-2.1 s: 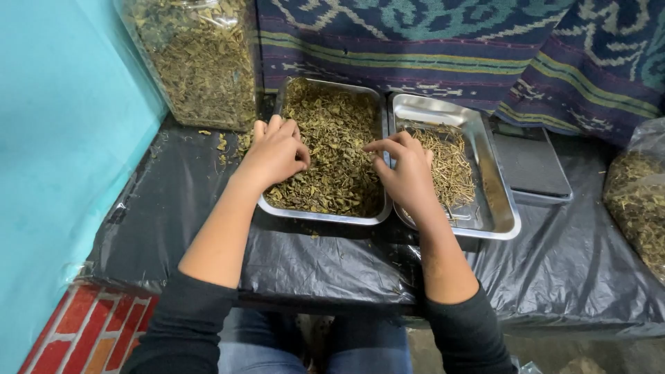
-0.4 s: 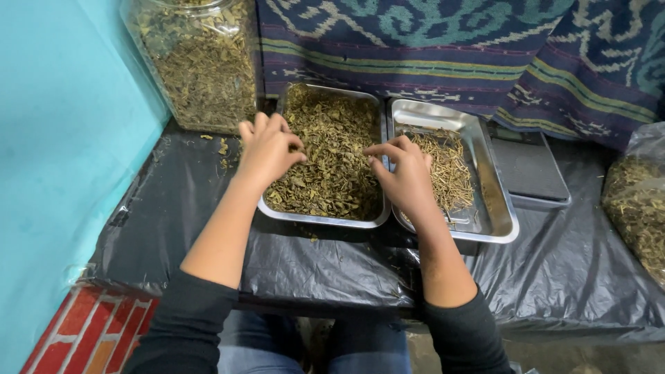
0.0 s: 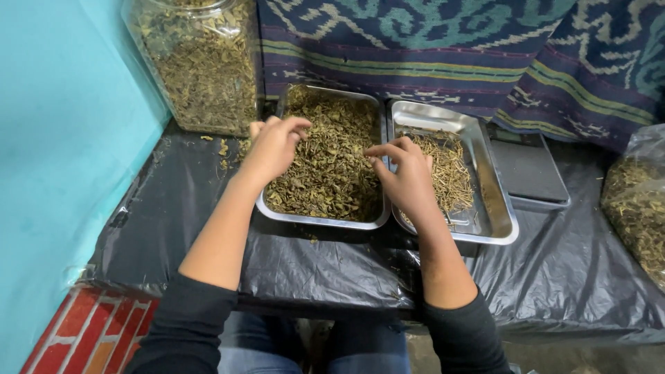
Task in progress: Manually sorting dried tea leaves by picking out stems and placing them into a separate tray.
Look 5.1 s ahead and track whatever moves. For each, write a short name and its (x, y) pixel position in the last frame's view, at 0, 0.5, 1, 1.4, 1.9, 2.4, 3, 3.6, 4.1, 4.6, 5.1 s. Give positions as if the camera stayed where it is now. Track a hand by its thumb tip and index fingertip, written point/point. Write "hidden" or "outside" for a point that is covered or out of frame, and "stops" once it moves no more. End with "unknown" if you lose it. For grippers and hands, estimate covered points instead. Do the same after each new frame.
small dried tea stem: hidden hidden hidden (316, 140) (349, 164) (364, 191) (379, 218) (380, 177) hidden hidden hidden
small dried tea stem: hidden hidden hidden hidden hidden hidden hidden (341, 169) (341, 155) (351, 169) hidden
left hand: (292, 137)/(307, 128) (298, 150)/(308, 145) (306, 145)/(304, 144) (321, 134)/(317, 140) (355, 159)/(350, 172) (334, 151)/(337, 146) (336, 155)/(338, 150) (338, 171)/(335, 168) (339, 157)/(340, 155) (355, 172)/(350, 169) (307, 133)/(308, 128)
right hand: (373, 160)/(367, 156) (369, 165)/(363, 158) (366, 166)/(362, 159) (361, 162)/(357, 154) (346, 170)/(347, 158) (389, 197)/(387, 194) (385, 221)/(377, 215) (379, 190)/(373, 175) (438, 157)/(426, 144) (355, 172)/(355, 165) (430, 173)/(433, 149)

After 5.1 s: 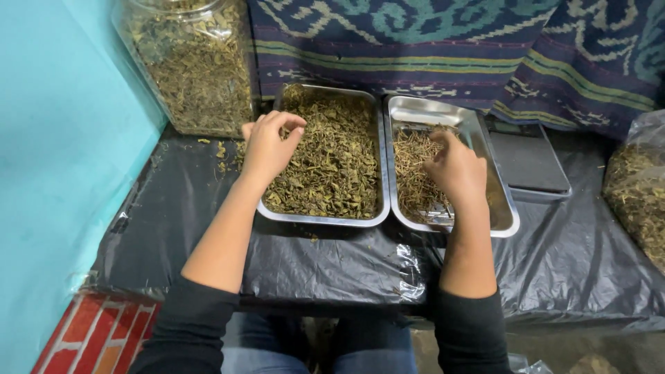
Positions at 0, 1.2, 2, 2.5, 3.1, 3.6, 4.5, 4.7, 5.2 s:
left hand: (304, 130)/(305, 125) (338, 164)/(333, 148) (349, 126)/(320, 99) (333, 153)/(344, 133) (314, 136)/(321, 125) (330, 164)/(337, 141) (313, 150)/(319, 145) (338, 168)/(355, 154) (308, 163)/(311, 157)
right hand: (428, 166)/(431, 142) (345, 174)/(338, 162) (347, 172)/(353, 171) (370, 147)/(371, 148) (352, 180)/(348, 173) (348, 172)/(342, 170) (421, 144)/(402, 141) stops

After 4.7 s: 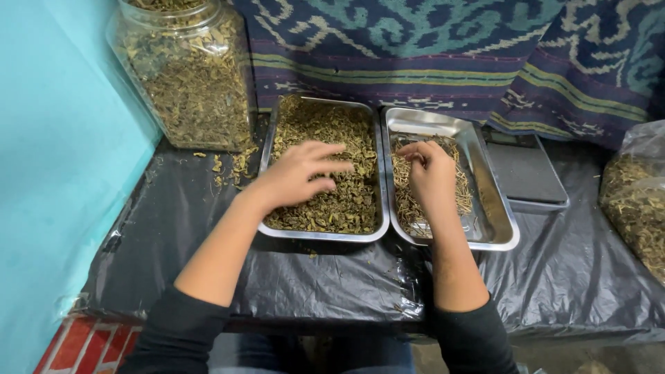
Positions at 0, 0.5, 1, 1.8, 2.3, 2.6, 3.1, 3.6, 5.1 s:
small dried tea stem: hidden hidden hidden (315, 183) (344, 179) (354, 177) (432, 153) (424, 152) hidden
left hand: (334, 185)/(352, 170) (304, 179)/(307, 173) (303, 180)/(299, 179) (315, 187)/(307, 185) (342, 179)/(331, 178) (351, 181)/(345, 176) (329, 188)/(329, 179) (356, 181)/(356, 181) (356, 192)/(361, 181)
right hand: (416, 157)/(398, 156) (415, 157)/(397, 156) (413, 157)/(397, 155) (391, 161)/(380, 158) (348, 177)/(350, 181) (355, 178)/(358, 178) (433, 158)/(433, 156) (426, 157)/(423, 153) (394, 167)/(392, 162)

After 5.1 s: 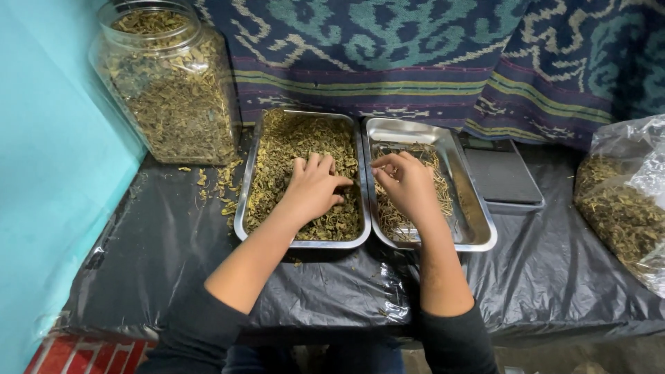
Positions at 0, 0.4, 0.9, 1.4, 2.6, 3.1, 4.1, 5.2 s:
left hand: (339, 200)/(343, 189) (314, 205)/(320, 201) (330, 201)/(325, 201) (337, 198)/(332, 189) (332, 165)/(339, 163) (317, 181)/(319, 183) (340, 170)/(337, 158) (316, 193)/(313, 195)
right hand: (374, 174)/(372, 169) (374, 174)/(371, 168) (377, 171)/(375, 166) (375, 174)/(372, 167) (375, 172)/(376, 172) (401, 166)/(405, 146) (369, 167)/(368, 157) (412, 164)/(409, 153)

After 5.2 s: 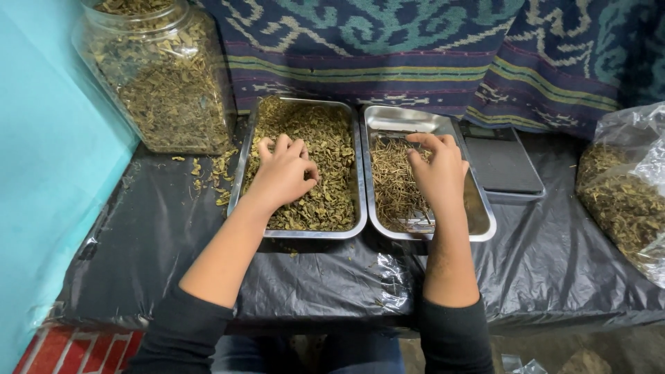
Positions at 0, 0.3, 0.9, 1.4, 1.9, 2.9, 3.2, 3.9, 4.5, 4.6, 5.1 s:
small dried tea stem: hidden hidden hidden (334, 173) (374, 156) hidden hidden hidden hidden hidden hidden
left hand: (312, 183)/(309, 185) (306, 170)/(306, 170) (311, 184)/(310, 184) (330, 177)/(327, 173) (325, 173)/(321, 172) (335, 170)/(337, 166) (318, 193)/(323, 194) (333, 208)/(344, 177) (313, 136)/(322, 128) (303, 135)/(315, 126) (298, 190)/(309, 167)
right hand: (409, 153)/(407, 142) (390, 157)/(385, 149) (384, 158)/(379, 150) (338, 177)/(338, 173) (373, 161)/(378, 163) (409, 163)/(411, 146) (405, 162)/(405, 145) (398, 160)/(398, 146) (394, 157)/(396, 146) stops

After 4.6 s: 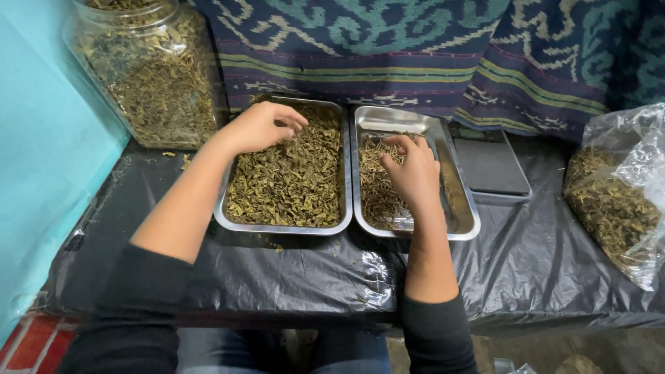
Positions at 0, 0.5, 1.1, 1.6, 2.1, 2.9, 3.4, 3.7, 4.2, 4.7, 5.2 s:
small dried tea stem: hidden hidden hidden hidden hidden (308, 165) (338, 148) hidden hidden hidden hidden
handful of dried tea leaves: hidden (299, 172) (289, 181) (284, 159) (279, 143) (300, 154) (296, 152) (286, 154) (243, 70) outside hidden
left hand: (290, 132)/(303, 123) (285, 187)/(298, 164) (283, 196)/(301, 180) (293, 167)/(298, 152) (292, 150)/(296, 128) (322, 159)/(327, 149) (307, 158)/(310, 146) (298, 164)/(300, 146) (242, 68)/(262, 62) outside (126, 3)/(149, 7)
right hand: (381, 157)/(384, 145) (377, 158)/(380, 147) (377, 158)/(379, 146) (377, 157)/(381, 146) (375, 158)/(380, 147) (315, 172)/(311, 168) (337, 147)/(338, 154) (396, 137)/(409, 164) (396, 134)/(415, 162) (407, 132)/(421, 162) (405, 130)/(418, 163)

